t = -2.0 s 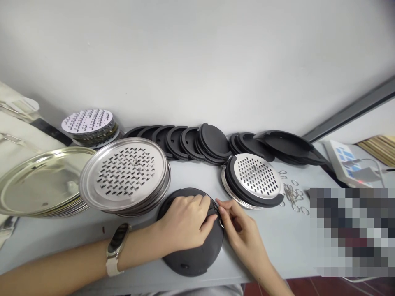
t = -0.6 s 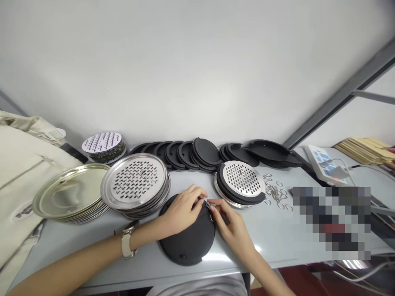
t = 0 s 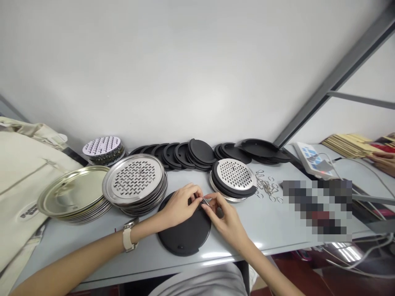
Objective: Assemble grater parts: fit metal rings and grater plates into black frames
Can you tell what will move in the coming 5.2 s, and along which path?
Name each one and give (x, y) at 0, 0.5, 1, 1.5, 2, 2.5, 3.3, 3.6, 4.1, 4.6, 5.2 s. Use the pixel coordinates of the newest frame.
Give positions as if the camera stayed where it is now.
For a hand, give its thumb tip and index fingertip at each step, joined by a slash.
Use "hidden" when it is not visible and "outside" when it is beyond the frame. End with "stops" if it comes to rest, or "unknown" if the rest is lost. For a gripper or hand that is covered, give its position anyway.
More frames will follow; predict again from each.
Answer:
small metal hook ring: (206, 201) (204, 203) (203, 203) (203, 203) (202, 203) (204, 207) (209, 211) stops
left hand: (200, 197)/(202, 200) (198, 197)/(201, 201) (198, 198)/(201, 201) (198, 200)/(200, 202) (194, 198)/(196, 200) (192, 197)/(196, 198) (196, 196)/(199, 200) (194, 194)/(195, 200) (194, 192)/(192, 196) stops
right hand: (205, 205)/(205, 200) (206, 206)/(208, 210) (206, 206)/(210, 218) (206, 209)/(205, 216) (206, 211)/(208, 219) (207, 214)/(212, 223) (212, 215)/(221, 229) (211, 215)/(218, 228) stops

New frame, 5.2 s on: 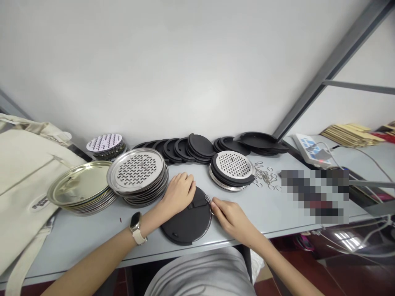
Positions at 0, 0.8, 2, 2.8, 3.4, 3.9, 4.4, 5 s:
black round plastic frame: (186, 215) (186, 215) (185, 214) (185, 213) (184, 213) (189, 207) stops
small metal hook ring: (209, 201) (208, 201) (207, 202) (209, 205) (212, 198) (214, 194) stops
left hand: (193, 182)/(192, 186) (191, 181)/(191, 186) (186, 177)/(189, 181) (184, 176)/(187, 179) (188, 177)/(189, 182) (188, 173)/(188, 176) (191, 175)/(190, 177) (192, 175)/(191, 178)
right hand: (212, 203)/(217, 216) (211, 206)/(217, 216) (210, 207)/(216, 216) (213, 212)/(221, 223) (215, 201)/(220, 213) (215, 197)/(207, 197) (219, 195)/(218, 202) (218, 193)/(214, 198)

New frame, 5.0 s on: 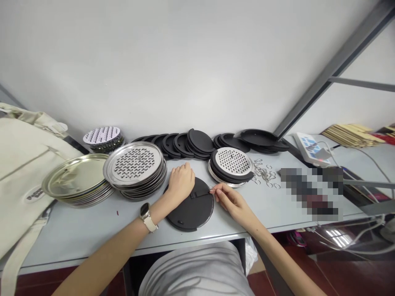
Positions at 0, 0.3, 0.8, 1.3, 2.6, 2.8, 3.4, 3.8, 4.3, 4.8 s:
right hand: (217, 189)/(213, 194) (219, 187)/(216, 190) (212, 188)/(210, 190) (212, 188)/(208, 190) (208, 199)/(209, 197) (208, 197)/(209, 196) stops

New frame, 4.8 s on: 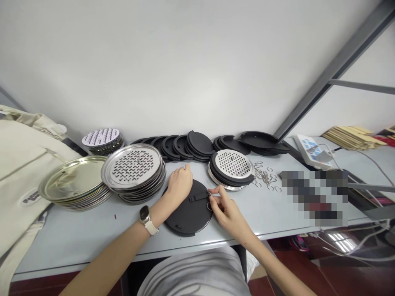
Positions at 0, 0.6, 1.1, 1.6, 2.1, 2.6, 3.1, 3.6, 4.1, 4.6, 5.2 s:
small metal hook ring: (210, 200) (209, 200) (208, 196) hidden hidden hidden (213, 192) (215, 193) (216, 196) (215, 192) (216, 191)
left hand: (187, 172)/(188, 173) (187, 172)/(187, 173) (187, 172)/(188, 173) (185, 174)/(189, 176) (190, 173)/(194, 174) (193, 175)/(196, 178) (195, 181)/(198, 185) stops
right hand: (210, 198)/(210, 198) (209, 199)/(209, 197) (207, 198)/(207, 196) (199, 217)/(202, 191) (187, 246)/(196, 192) (196, 244)/(202, 191) (221, 197)/(210, 191) (218, 191)/(213, 190) (220, 198)/(214, 193) (217, 194)/(215, 192) (220, 191)/(218, 187)

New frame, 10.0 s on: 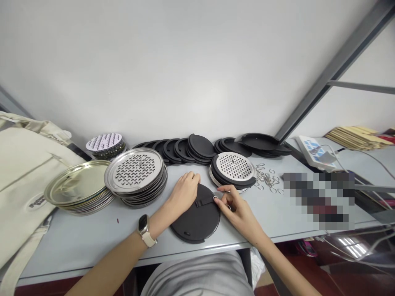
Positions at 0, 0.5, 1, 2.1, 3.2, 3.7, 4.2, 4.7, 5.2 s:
right hand: (218, 199)/(218, 194) (219, 196)/(219, 194) (217, 193)/(221, 200) (217, 195)/(217, 198) (216, 194)/(217, 199) (216, 195)/(214, 198) (216, 196)/(220, 200) (219, 203)/(219, 204) (219, 203)/(221, 208)

